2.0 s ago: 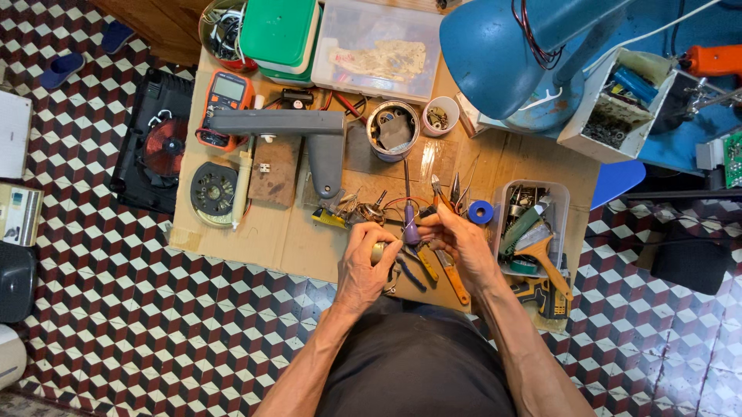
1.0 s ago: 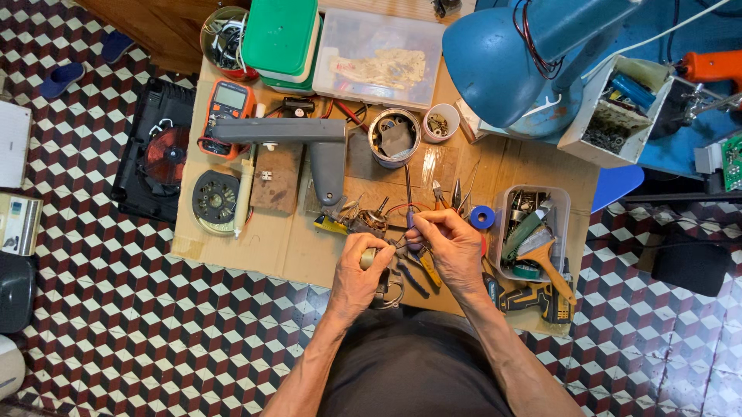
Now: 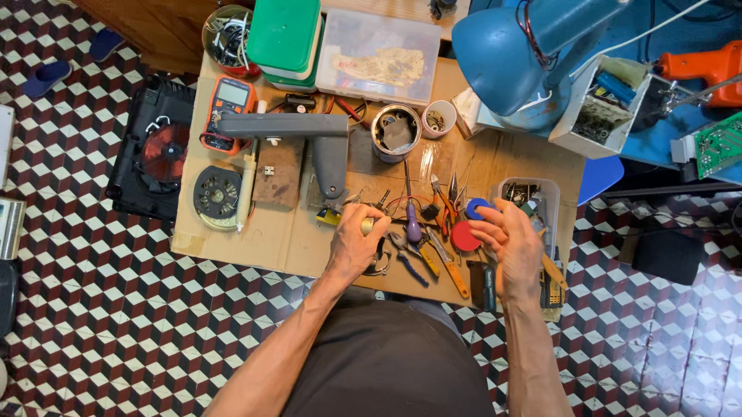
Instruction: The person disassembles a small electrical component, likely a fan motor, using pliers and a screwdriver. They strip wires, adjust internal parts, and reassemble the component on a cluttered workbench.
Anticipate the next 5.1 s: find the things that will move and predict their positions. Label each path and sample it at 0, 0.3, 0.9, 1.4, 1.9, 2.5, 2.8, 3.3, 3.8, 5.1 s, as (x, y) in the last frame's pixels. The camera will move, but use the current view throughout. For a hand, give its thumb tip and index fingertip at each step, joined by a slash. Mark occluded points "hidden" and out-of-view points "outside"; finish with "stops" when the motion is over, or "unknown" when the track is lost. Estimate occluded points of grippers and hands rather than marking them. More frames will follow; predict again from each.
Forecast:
metal fan motor housing with gearbox: (372, 243) (364, 241) (360, 242) (366, 236) (378, 220) (396, 226) (388, 234) (380, 249) (397, 248) (389, 250)
orange-handled wire cutters: (442, 198) (442, 198) (442, 198) (442, 198) (440, 193) (444, 226) (453, 245) (449, 311) (446, 269) (418, 244)
left hand: (386, 221)/(380, 220) (377, 216)/(372, 214) (371, 212)/(367, 215) (375, 204)/(370, 208) (391, 190)/(386, 194) (407, 196)/(406, 196) (401, 202)/(398, 202) (393, 226)/(390, 221) (414, 226)/(411, 219) (404, 223)/(402, 219)
right hand: (512, 208)/(496, 200) (486, 278)/(478, 271) (432, 280)/(441, 273) (447, 227)/(453, 221) (434, 208)/(441, 206) (423, 245)/(418, 259) (440, 263)/(438, 271) (442, 329)/(439, 335) (435, 286)/(434, 278) (411, 252)/(421, 264)

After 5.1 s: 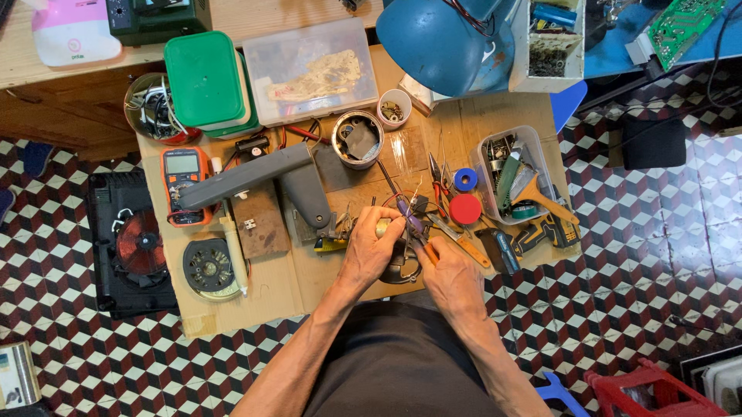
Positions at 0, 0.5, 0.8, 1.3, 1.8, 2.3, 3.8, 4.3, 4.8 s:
right hand: (418, 248)/(431, 255) (428, 256)/(440, 252) (437, 260)/(439, 254) (441, 256)/(436, 240) (432, 255)/(430, 234) (433, 256)/(432, 236) (430, 264)/(430, 262) (435, 267)/(430, 256) (424, 262)/(430, 258)

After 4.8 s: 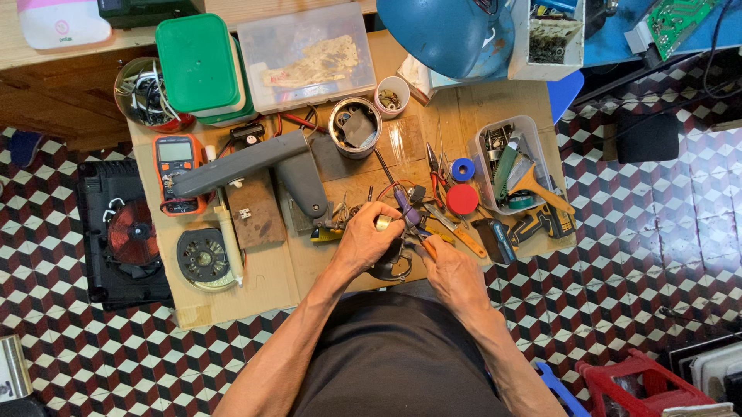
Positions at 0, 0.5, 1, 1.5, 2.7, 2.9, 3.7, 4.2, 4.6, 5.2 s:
metal fan motor housing with gearbox: (390, 251) (392, 251) (394, 250) (394, 250) (386, 249) (387, 250) (385, 247) (398, 230) (417, 210) (414, 160)
orange-handled wire cutters: (425, 246) (428, 245) (426, 245) (425, 243) (423, 245) (422, 246) (445, 224) (438, 181) (451, 164) (467, 148)
left hand: (402, 224)/(395, 219) (404, 221)/(400, 219) (406, 219)/(399, 215) (398, 217)/(394, 215) (397, 223)/(394, 217) (399, 224)/(396, 218) (395, 227)/(392, 218) (412, 242)/(400, 206) (430, 221)/(421, 189) (443, 163)/(438, 143)
right hand: (422, 251)/(428, 247) (427, 253)/(431, 246) (422, 252)/(428, 247) (423, 251)/(429, 247) (420, 252)/(423, 248) (415, 249)/(420, 243) (427, 230)/(429, 243) (412, 199)/(419, 191) (436, 180)/(433, 166) (452, 157)/(452, 159)

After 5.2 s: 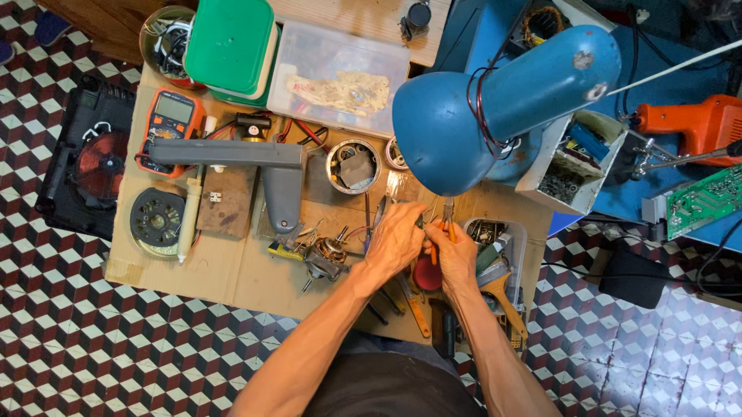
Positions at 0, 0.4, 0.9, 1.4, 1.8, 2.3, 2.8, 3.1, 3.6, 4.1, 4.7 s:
metal fan motor housing with gearbox: (392, 215) (393, 221) (392, 224) (392, 224) (392, 224) (392, 224) (392, 224) (392, 224) (404, 229) (385, 244) (235, 208)
orange-handled wire cutters: (448, 226) (453, 227) (476, 252) (481, 230) (458, 235) (450, 233) (450, 236) (451, 235) (463, 246) (464, 265) (368, 285)
left hand: (417, 231)/(421, 209) (431, 228)/(435, 224) (435, 228)/(434, 227) (436, 223)/(435, 220) (437, 221)/(435, 222) (436, 222)/(435, 221) (435, 225)/(435, 223) (437, 226)/(436, 222) (406, 243)/(420, 200) (391, 265)/(377, 218) (232, 226)/(231, 188)
right hand: (429, 227)/(430, 228) (439, 233)/(435, 233) (469, 253)/(472, 264) (477, 240)/(484, 247) (468, 254)/(470, 245) (453, 247)/(464, 245) (450, 246)/(464, 248) (449, 244)/(466, 248) (456, 243)/(463, 247) (451, 266)/(450, 278) (356, 291)/(360, 304)

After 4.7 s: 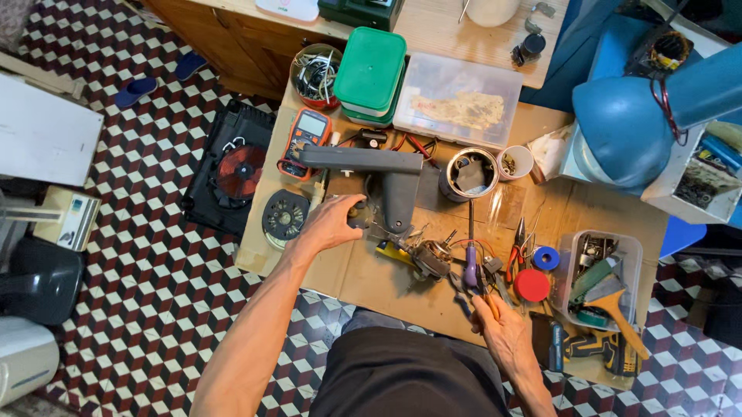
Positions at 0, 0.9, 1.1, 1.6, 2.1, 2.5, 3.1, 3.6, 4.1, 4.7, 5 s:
metal fan motor housing with gearbox: (362, 215) (493, 190) (495, 200) (473, 178) stops
orange-handled wire cutters: (487, 297) (482, 303) (502, 290) (541, 310) (555, 323) (563, 243) (532, 233) (531, 233) (529, 234) (539, 244) (539, 244)
left hand: (359, 231)/(362, 197) (489, 203)/(513, 181) (482, 213)/(508, 190) (525, 248)/(523, 240) (506, 210)/(501, 204) (506, 211)/(503, 213) (503, 210)/(502, 212) (503, 210)/(502, 212) (499, 208)/(499, 212) (477, 218)/(473, 217) (448, 232)/(448, 234)
right hand: (477, 301)/(476, 316) (472, 300)/(463, 312) (498, 286)/(482, 302) (531, 310)/(514, 314) (553, 316)/(533, 307) (557, 251)/(542, 261) (530, 236)/(531, 247) (525, 233)/(525, 243) (529, 238)/(538, 241) (527, 295)/(525, 297) (466, 322)/(476, 301)

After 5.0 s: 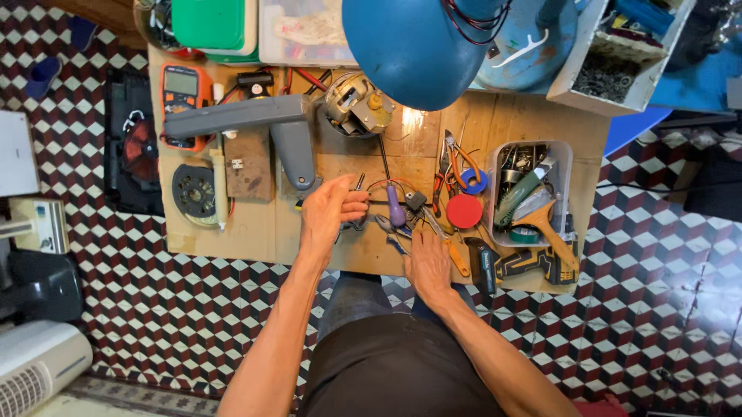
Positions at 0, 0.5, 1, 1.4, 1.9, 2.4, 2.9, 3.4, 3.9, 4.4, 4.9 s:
yellow-handled pliers: (406, 232) (400, 244) (428, 246) (424, 229) (475, 219) (408, 169) (409, 162) (409, 166) (407, 165) (398, 162) (395, 167)
left hand: (344, 182)/(354, 179) (364, 185)/(369, 176) (383, 172)/(385, 148) (390, 157)/(390, 150) (385, 157)/(384, 153) (389, 150)/(390, 143) stops
right hand: (406, 259)/(415, 235) (399, 252)/(415, 241) (438, 248)/(446, 244) (433, 230)/(427, 215) (461, 210)/(455, 207) (403, 183)/(416, 167) (401, 181)/(416, 160) (398, 181)/(415, 164) (399, 179)/(413, 166) (392, 175)/(397, 182) (398, 172)/(393, 192)

